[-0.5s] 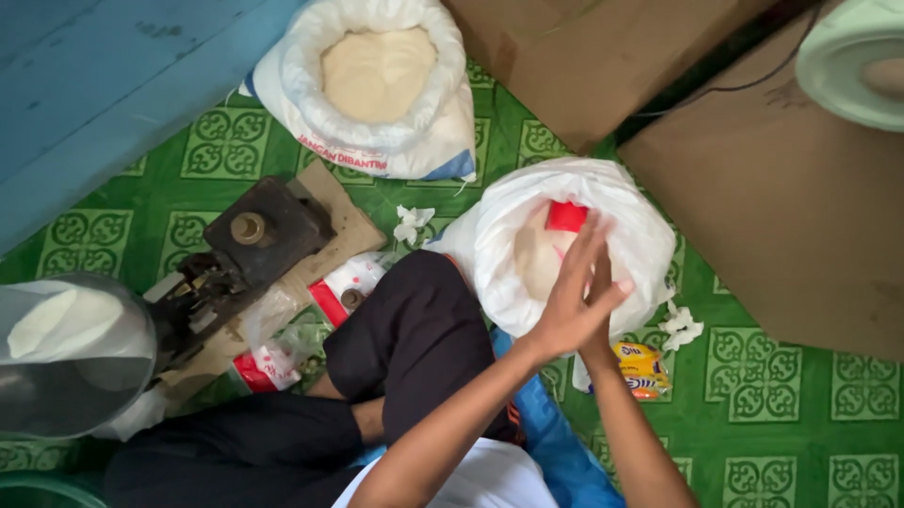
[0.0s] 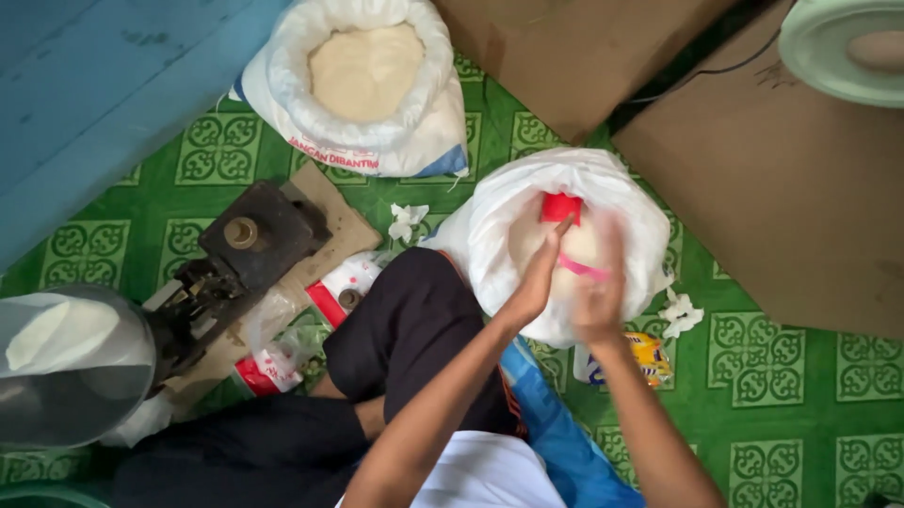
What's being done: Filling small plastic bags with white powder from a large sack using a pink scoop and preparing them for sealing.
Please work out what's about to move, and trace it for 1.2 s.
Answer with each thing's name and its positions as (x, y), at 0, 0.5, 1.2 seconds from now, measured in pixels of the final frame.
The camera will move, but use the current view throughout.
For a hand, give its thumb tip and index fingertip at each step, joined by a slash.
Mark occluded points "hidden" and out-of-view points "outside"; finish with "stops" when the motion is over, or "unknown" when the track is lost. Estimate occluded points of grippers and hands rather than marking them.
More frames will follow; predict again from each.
left hand: (553, 230)/(570, 211) (598, 281)/(591, 234) (495, 240)/(508, 217)
right hand: (577, 272)/(611, 228) (674, 260)/(630, 225) (631, 265)/(639, 239)

